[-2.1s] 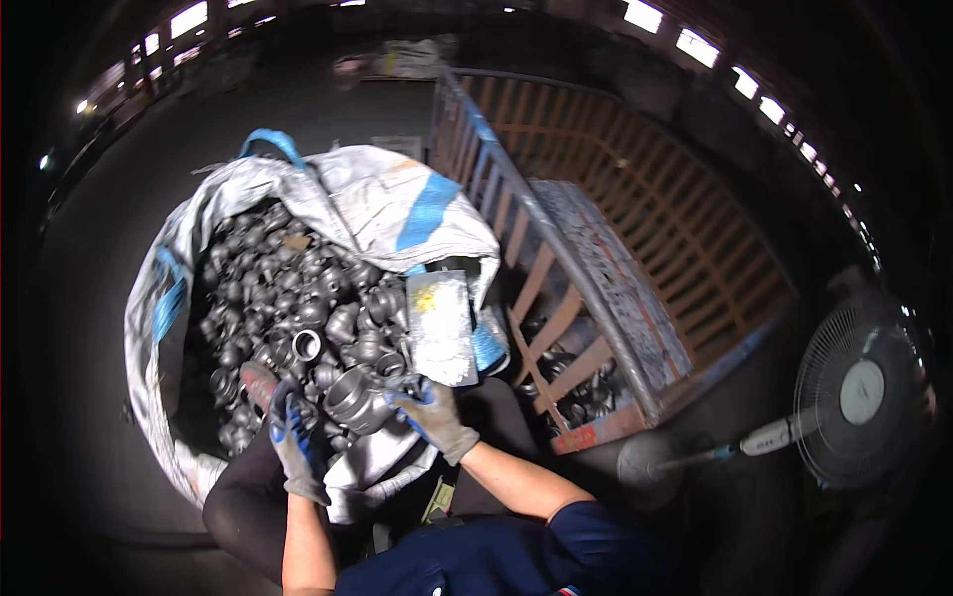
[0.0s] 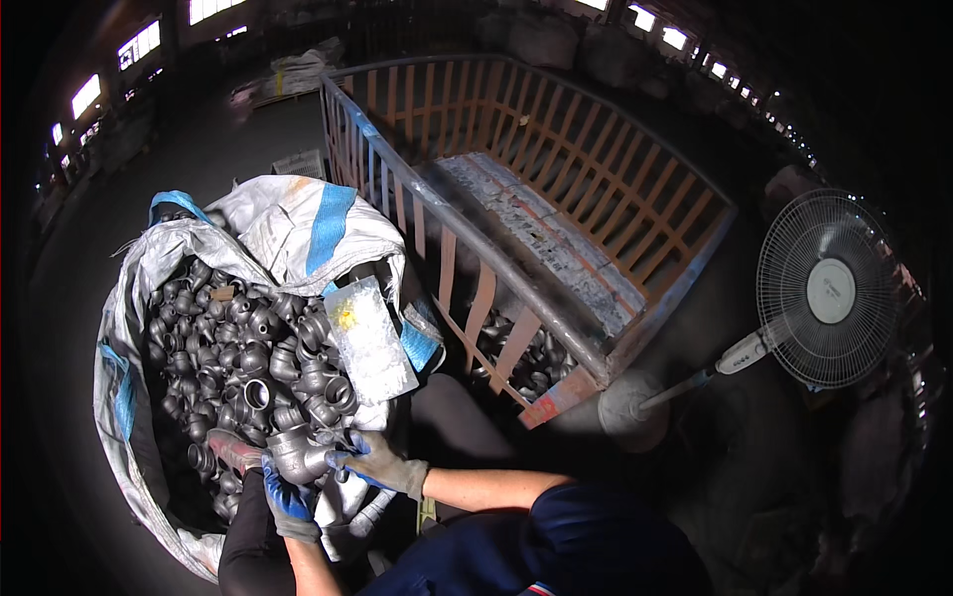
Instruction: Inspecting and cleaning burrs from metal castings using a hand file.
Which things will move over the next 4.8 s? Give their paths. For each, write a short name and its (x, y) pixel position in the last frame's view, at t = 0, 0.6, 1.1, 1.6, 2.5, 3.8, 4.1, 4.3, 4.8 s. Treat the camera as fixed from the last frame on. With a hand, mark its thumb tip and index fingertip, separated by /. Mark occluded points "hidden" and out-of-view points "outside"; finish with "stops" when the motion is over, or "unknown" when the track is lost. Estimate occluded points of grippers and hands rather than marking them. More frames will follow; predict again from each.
grey metal casting: (302, 453) (303, 457) (300, 455) (308, 436) (313, 443) (319, 451) (318, 445) (324, 439) (336, 445)
left hand: (299, 461)/(294, 447) (295, 466)/(284, 449) (285, 471)/(275, 451) (268, 449)/(270, 430) (267, 448)/(270, 428) (280, 444)/(292, 443) (302, 450)/(302, 438) (304, 446)/(312, 437) (331, 454)/(335, 440)
right hand: (330, 459)/(321, 440) (332, 461)/(328, 440) (345, 447)/(344, 444) (367, 430)/(363, 428) (367, 421)/(368, 425) (364, 440)/(359, 433) (372, 430)/(364, 417) (366, 431)/(365, 408) (354, 441)/(352, 420)

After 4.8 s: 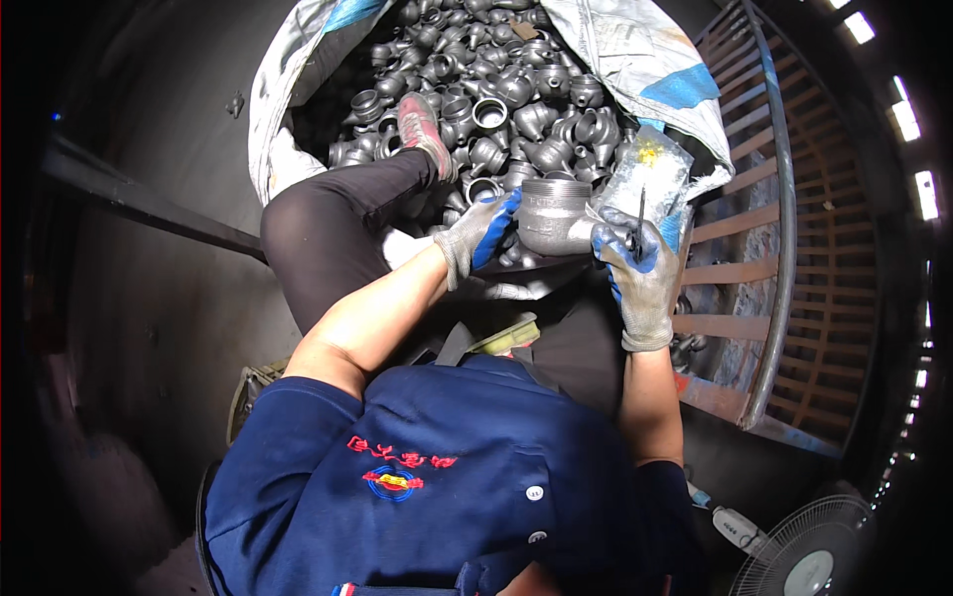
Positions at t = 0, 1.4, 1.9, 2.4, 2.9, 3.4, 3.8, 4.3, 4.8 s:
grey metal casting: (555, 218) (527, 175) (526, 172) (524, 176) (528, 179) (532, 206) (544, 215) (560, 239) (587, 236)
flat metal hand file: (640, 218) (540, 203) (543, 202) (540, 204) (548, 207) (601, 237) (599, 219) (610, 225) (713, 235)
left hand: (529, 217)/(541, 211) (512, 238)/(530, 212) (512, 206)/(539, 201) (533, 216)/(544, 201) (524, 214)/(534, 201) (526, 205)/(528, 198) (536, 234)/(541, 221) (553, 246)/(555, 202) (531, 206)/(542, 208)
right hand: (599, 236)/(610, 221) (564, 260)/(558, 227) (563, 258)/(563, 227) (559, 258)/(555, 224) (569, 260)/(567, 232) (589, 273)/(586, 235) (577, 248)/(604, 203) (598, 243)/(612, 208) (656, 232)/(651, 213)

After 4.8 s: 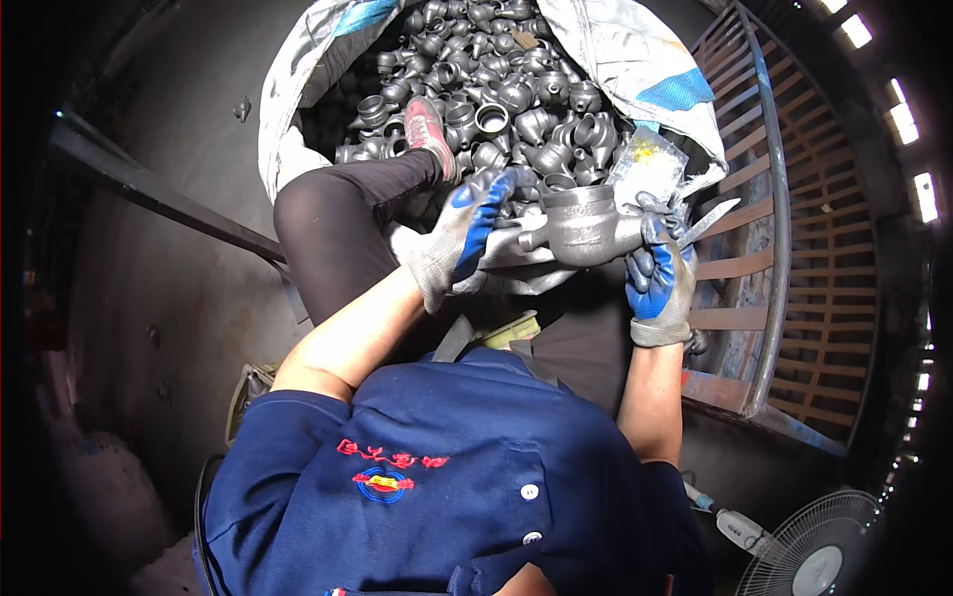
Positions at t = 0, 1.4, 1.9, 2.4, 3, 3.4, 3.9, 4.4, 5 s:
grey metal casting: (584, 226) (643, 225) (562, 244) (523, 189) (522, 190) (523, 187) (528, 190) (526, 195) (527, 197)
flat metal hand file: (706, 222) (747, 225) (639, 180) (551, 219) (547, 223) stops
left hand: (529, 194)/(540, 197) (606, 188)/(612, 189) (561, 206)/(585, 202) (506, 168)/(522, 166) (505, 170)/(519, 166) (505, 167)/(519, 164) (512, 174)/(523, 171) (510, 172)/(527, 172) (512, 172)/(529, 176)
right hand: (650, 221)/(645, 204) (707, 232)/(695, 227) (612, 196)/(608, 184) (570, 262)/(569, 230) (569, 267)/(568, 245) (575, 274)/(567, 247) (577, 266)/(564, 242) (579, 270)/(571, 239) (581, 269)/(573, 246)

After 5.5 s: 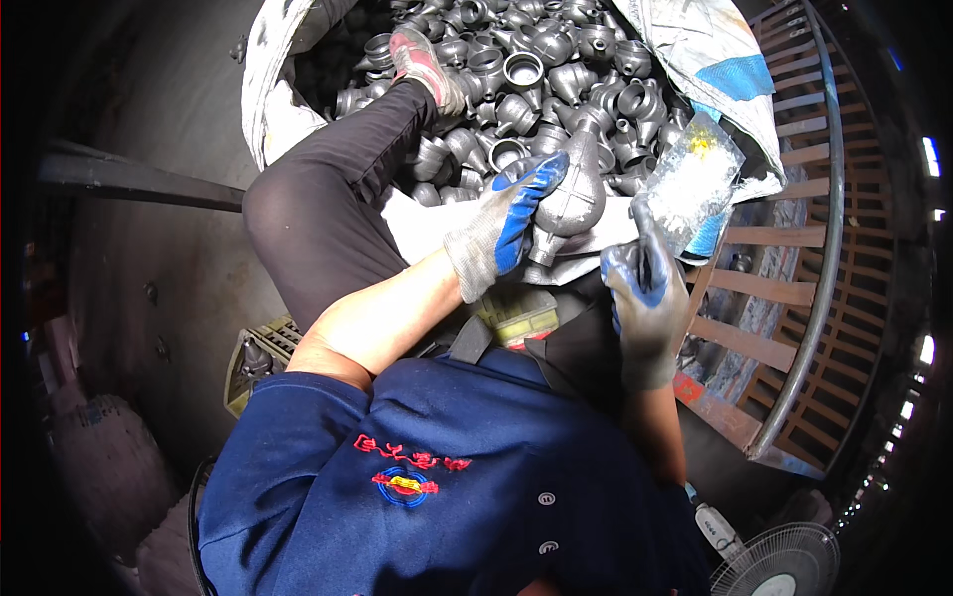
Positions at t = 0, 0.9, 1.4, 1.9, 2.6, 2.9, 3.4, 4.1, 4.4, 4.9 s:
grey metal casting: (572, 192) (582, 211) (606, 283) (624, 295) (862, 338) hidden hidden hidden hidden hidden
grey metal casting: hidden hidden hidden hidden hidden (529, 188) (562, 196) (559, 144) (567, 156) (543, 186)
flat metal hand file: (643, 246) (627, 241) (711, 226) (727, 254) (907, 404) (820, 341) (854, 343) (624, 170) (603, 144) (638, 163)
left hand: (558, 161)/(577, 161) (571, 185)/(590, 179) (605, 235)/(628, 232) (623, 326)/(625, 264) (497, 98)/(508, 110) (493, 131)/(491, 135) (545, 200)/(550, 163) (521, 119)/(521, 106) (530, 136)/(530, 108) (520, 127)/(569, 143)
right hand: (614, 256)/(635, 215) (586, 262)/(614, 207) (685, 226)/(669, 215) (688, 253)/(686, 236) (890, 372)/(895, 358) (807, 365)/(807, 363) (829, 348)/(829, 335) (608, 193)/(621, 158) (586, 178)/(587, 159) (597, 182)/(594, 157)

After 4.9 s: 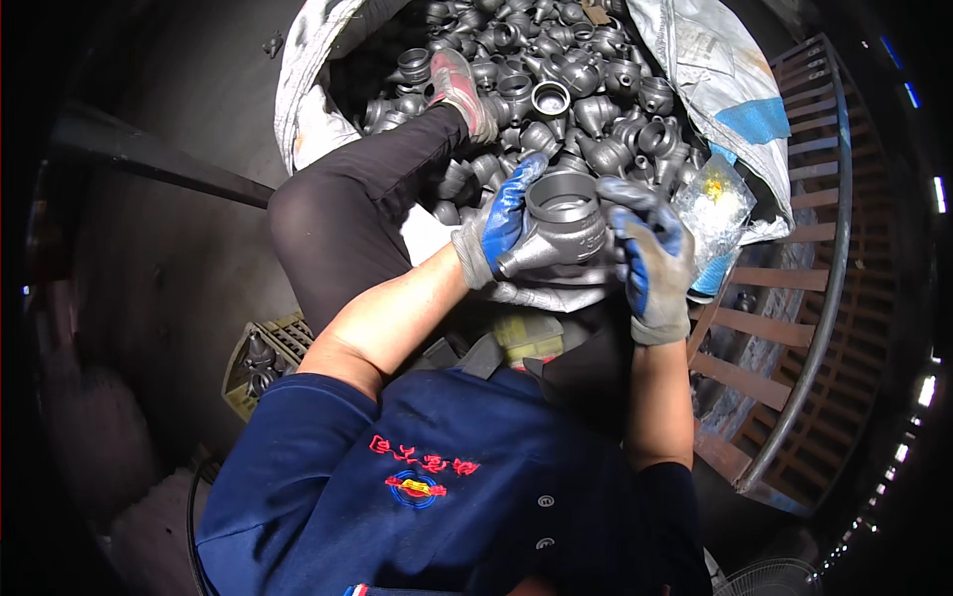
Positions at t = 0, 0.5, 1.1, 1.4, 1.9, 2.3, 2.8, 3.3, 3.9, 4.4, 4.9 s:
grey metal casting: (564, 219) (555, 202) (574, 206) (582, 206) (585, 211) (600, 206) (584, 190) (580, 183) stops
flat metal hand file: (655, 206) (657, 252) (610, 262) (625, 248) (621, 264) (646, 271) (662, 259) (591, 226) (590, 224) (584, 224) (581, 227)
left hand: (547, 160)/(592, 180) (523, 147)/(553, 143) (530, 162)/(573, 161) (557, 232)/(572, 207) (573, 214)/(576, 168) (562, 224)/(572, 214) (568, 254)/(594, 221) (573, 239)/(590, 215) (572, 228)/(585, 204) (570, 230)/(583, 204) (582, 229)/(590, 212)
right hand: (616, 220)/(615, 196) (618, 258)/(618, 239) (560, 280)/(574, 257) (571, 278)/(604, 240) (591, 281)/(576, 270) (604, 279)/(615, 259) (643, 281)/(660, 236) (598, 288)/(601, 256) (608, 293)/(610, 249) stops

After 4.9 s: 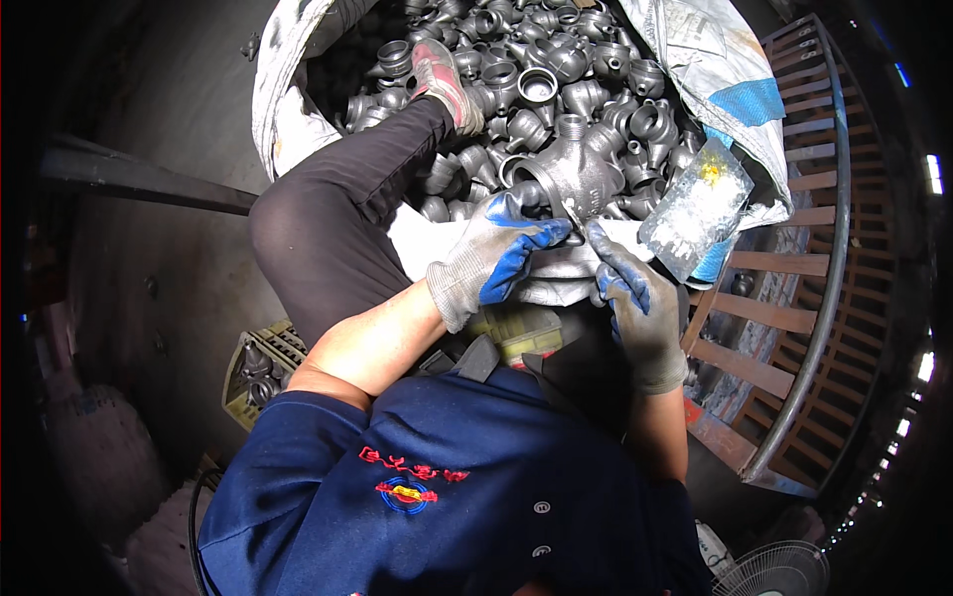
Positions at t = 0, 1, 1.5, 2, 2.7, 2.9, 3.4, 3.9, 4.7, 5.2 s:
grey metal casting: (569, 179) (560, 175) (566, 182) (583, 198) (586, 232) (578, 236) (587, 232) (584, 224) (570, 213) (593, 198)
flat metal hand file: (575, 219) (583, 217) (632, 257) (630, 220) (681, 226) (669, 230) (677, 230) (654, 266) hidden hidden
left hand: (578, 224)/(585, 205) (570, 212)/(574, 196) (574, 226)/(581, 207) (581, 251)/(590, 229) (572, 225)/(571, 219) (573, 212)/(578, 207) (580, 247)/(588, 223) (575, 239)/(578, 202) (603, 264)/(601, 186) (608, 238)/(602, 223)
right hand: (611, 283)/(605, 245) (608, 286)/(607, 251) (602, 269)/(617, 223) (589, 234)/(628, 193) (649, 248)/(650, 229) (654, 245)/(649, 229) (657, 245)/(643, 242) (628, 267)/(626, 259) (588, 266)/(576, 254) (625, 250)/(611, 257)

